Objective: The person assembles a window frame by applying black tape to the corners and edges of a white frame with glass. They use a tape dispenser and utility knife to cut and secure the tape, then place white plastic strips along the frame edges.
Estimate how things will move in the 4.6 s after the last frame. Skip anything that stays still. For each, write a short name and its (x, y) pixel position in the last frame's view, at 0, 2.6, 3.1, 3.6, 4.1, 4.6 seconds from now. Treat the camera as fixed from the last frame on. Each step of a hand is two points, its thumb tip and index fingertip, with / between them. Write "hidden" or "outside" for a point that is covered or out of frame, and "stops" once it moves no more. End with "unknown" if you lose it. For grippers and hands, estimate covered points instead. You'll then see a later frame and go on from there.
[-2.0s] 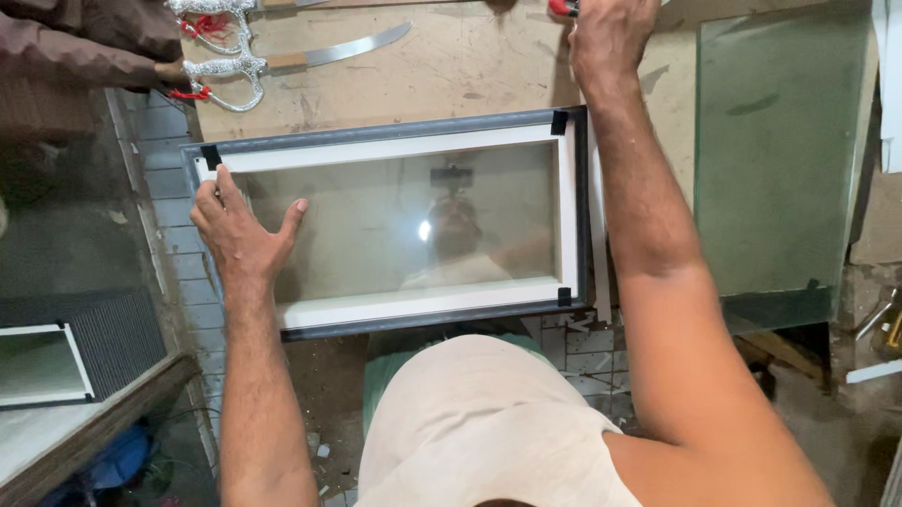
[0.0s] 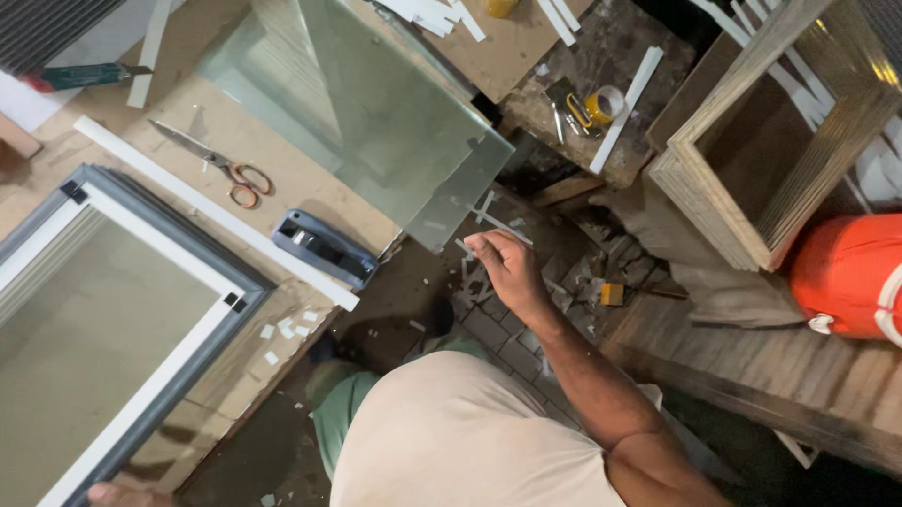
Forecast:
large bundle of white plastic strips: hidden outside outside outside outside (318, 327)
left hand: (116, 460)/(57, 481) (404, 231)/(386, 246) (413, 255)/(398, 263) (396, 292)/(387, 299) (449, 165)/(421, 142) (360, 302)/(332, 271)
right hand: (475, 241)/(469, 241) outside outside outside (581, 64)/(561, 50) (490, 355)/(400, 282)

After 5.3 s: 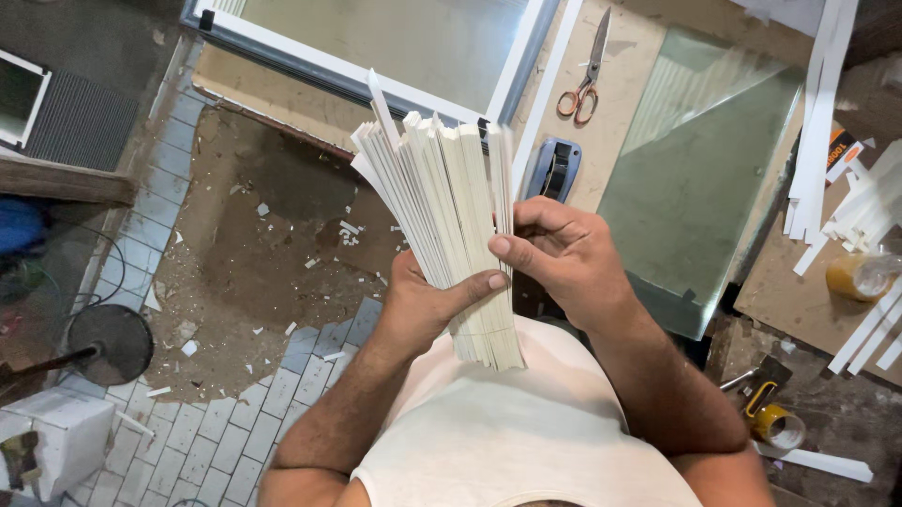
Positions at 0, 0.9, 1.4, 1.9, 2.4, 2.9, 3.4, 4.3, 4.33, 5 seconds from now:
large bundle of white plastic strips: (451, 239) (465, 238) (524, 229) (610, 167) outside outside outside hidden hidden hidden
small stack of white plastic strips: hidden (541, 219) (633, 176) (736, 226) (828, 337) outside (750, 280) (345, 157) (349, 147) (367, 86)
left hand: (497, 280)/(489, 243) (505, 278)/(500, 250) (540, 294)/(537, 261) (573, 233)/(565, 203) (783, 279)/(762, 236) (677, 277)/(663, 261) (661, 291)/(654, 246) (353, 175)/(347, 131) (355, 165)/(350, 122) (372, 103)/(381, 73)
right hand: (503, 241)/(495, 223) (526, 240)/(518, 219) (630, 182)/(594, 168) (632, 261)/(662, 203) (735, 336)/(742, 292) outside (689, 310)/(708, 293) (394, 196)/(387, 174) (390, 188)/(385, 167) (382, 139)/(385, 105)

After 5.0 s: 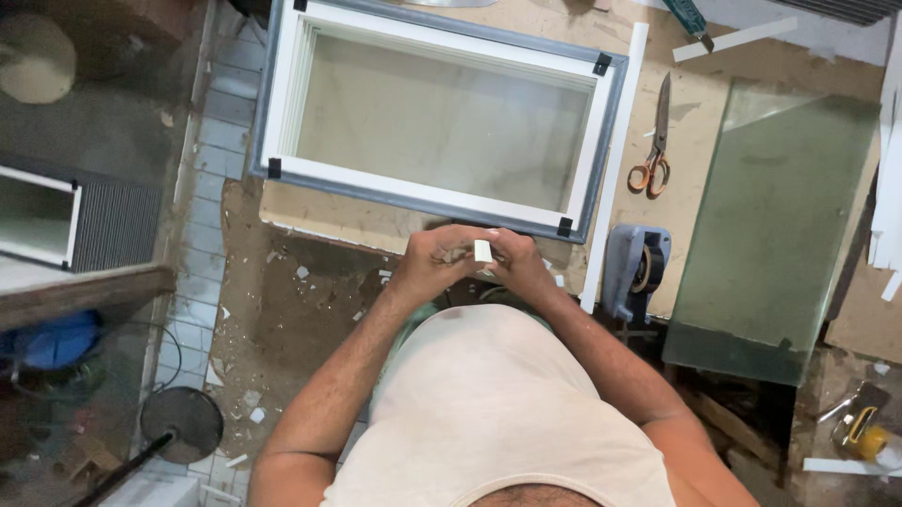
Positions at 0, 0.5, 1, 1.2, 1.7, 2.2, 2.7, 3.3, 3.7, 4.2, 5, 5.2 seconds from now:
small stack of white plastic strips: (483, 252) (403, 164) (400, 143) (393, 131) (378, 130) (383, 132) (383, 130) (397, 104) (391, 111) stops
single white plastic strip: hidden hidden hidden (415, 132) (485, 128) (493, 123) (497, 121) (491, 120) (511, 177) (599, 281) (379, 288) (353, 293)
copper-handled scissors: (658, 144) (658, 144) (658, 144) (658, 144) (658, 144) (658, 144) (658, 144) (658, 144) (658, 144) (658, 144) (673, 137) (555, 225)
left hand: (487, 263)/(492, 234) (373, 144)/(392, 117) (398, 153)/(401, 142) (403, 145)/(404, 133) (385, 118)/(384, 115) (383, 119)/(385, 116) (383, 115)/(384, 111) (418, 130)/(405, 69) (511, 139)/(536, 110) (614, 290)/(639, 281) (431, 253)/(444, 251) (408, 259)/(422, 261)
right hand: (476, 265)/(476, 233) (437, 215)/(436, 209) (410, 203)/(422, 209) (424, 194)/(427, 197) (477, 165)/(480, 165) (489, 151)/(496, 158) (513, 208)/(521, 210) (483, 205)/(489, 214) (505, 268)/(509, 266) (652, 242)/(659, 242) (651, 184)/(647, 180) (559, 299)/(558, 276)

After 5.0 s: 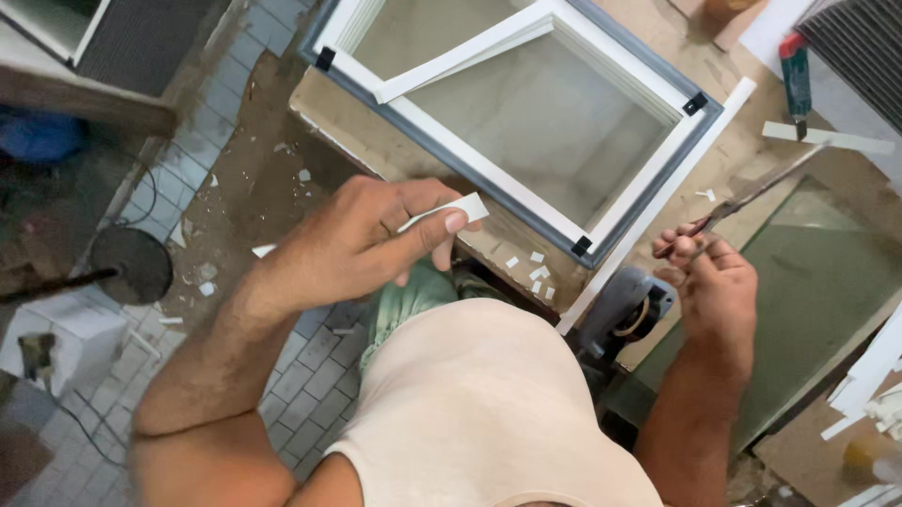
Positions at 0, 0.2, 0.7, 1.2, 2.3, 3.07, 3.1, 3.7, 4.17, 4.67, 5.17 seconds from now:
single white plastic strip: (388, 230) (360, 224) (275, 266) (257, 278) (474, 204) (609, 159) (609, 158) (618, 151) (619, 150) (615, 149) (616, 141)
copper-handled scissors: (730, 208) (584, 244) (440, 285) (427, 279) (708, 249) stops
left hand: (460, 220)/(471, 222) (435, 216)/(445, 223) (357, 253)/(367, 258) (332, 259)/(336, 272) (511, 151)/(529, 122) (643, 89)/(673, 63) (643, 91)/(673, 66) (634, 98)/(659, 79) (627, 102)/(651, 84) unknown
right hand: (686, 244)/(683, 239) (554, 317)/(562, 294) (421, 355)/(460, 323) (414, 351)/(456, 328) (688, 269)/(702, 277) (569, 206)/(586, 198) (569, 207)/(586, 199) (608, 228)/(615, 226) (551, 233)/(569, 217) (556, 232)/(578, 223) (566, 201)/(579, 211)

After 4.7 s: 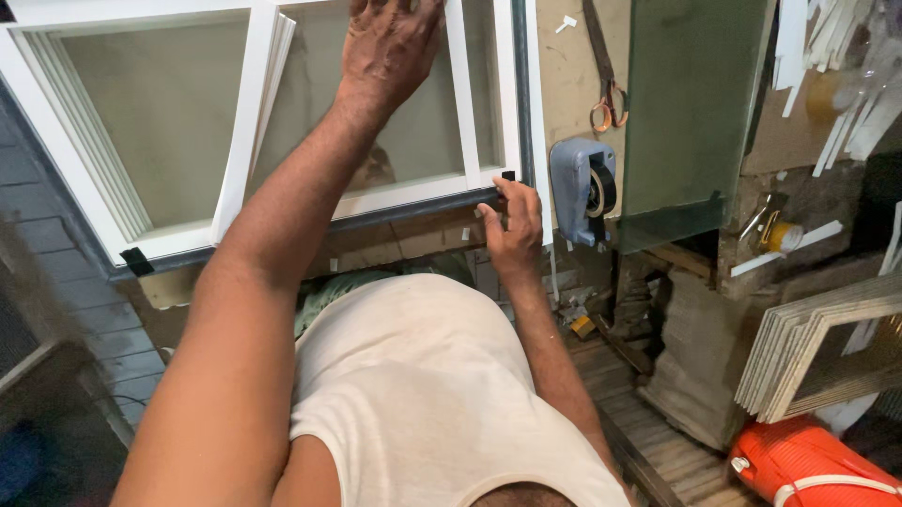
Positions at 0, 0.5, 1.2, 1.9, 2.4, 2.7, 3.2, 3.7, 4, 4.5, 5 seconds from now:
small stack of white plastic strips: (251, 124) (251, 124) (263, 134) (284, 158) (286, 159) (354, 174) (365, 268) (305, 172) (380, 168) (388, 217) (418, 218)
single white plastic strip: (464, 87) (458, 78) (436, 114) (605, 182) (615, 215) (606, 190) (384, 245) hidden hidden hidden hidden
right hand: (483, 204)/(493, 181) (465, 169)/(484, 166) (472, 220)/(482, 214) (597, 276)/(604, 273) (609, 296)/(618, 293) (602, 300)/(614, 293) (473, 306)/(476, 280) (379, 263)/(395, 196) (374, 202)/(374, 167) (373, 198)/(370, 174) (393, 182)/(374, 186)

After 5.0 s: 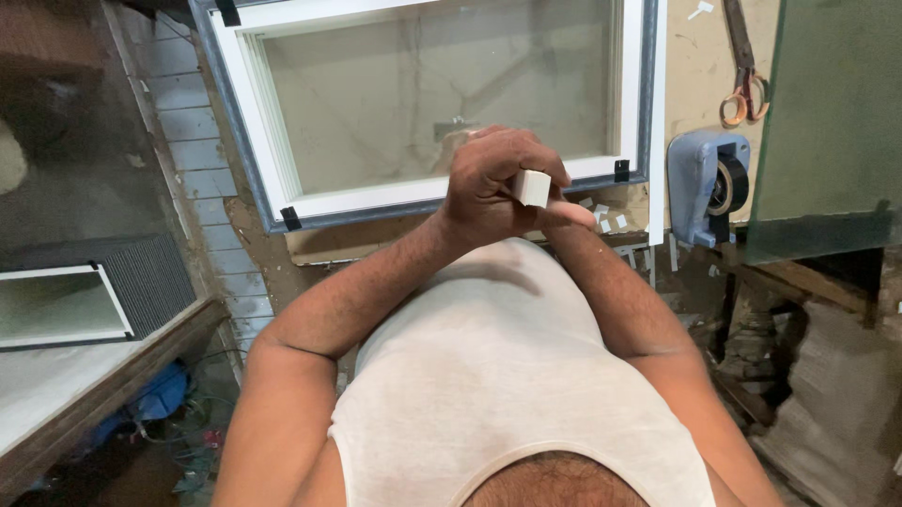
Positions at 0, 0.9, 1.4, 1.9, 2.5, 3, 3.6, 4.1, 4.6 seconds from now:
small stack of white plastic strips: (531, 189) (517, 176) (507, 176) (517, 168) (496, 272) (510, 240) (467, 236) stops
left hand: (580, 232)/(549, 183) (562, 216)/(543, 169) (557, 225)/(539, 176) (558, 208)/(529, 167) (527, 300)/(496, 276) (443, 261)/(443, 241) (404, 249)/(382, 231) (404, 244)/(377, 224) (401, 245)/(399, 233)
right hand: (507, 160)/(488, 165) (492, 169)/(494, 147) (485, 181)/(504, 167) (488, 180)/(502, 172) (551, 282)/(541, 268) (570, 234)/(570, 223) (545, 229)/(541, 218) stops

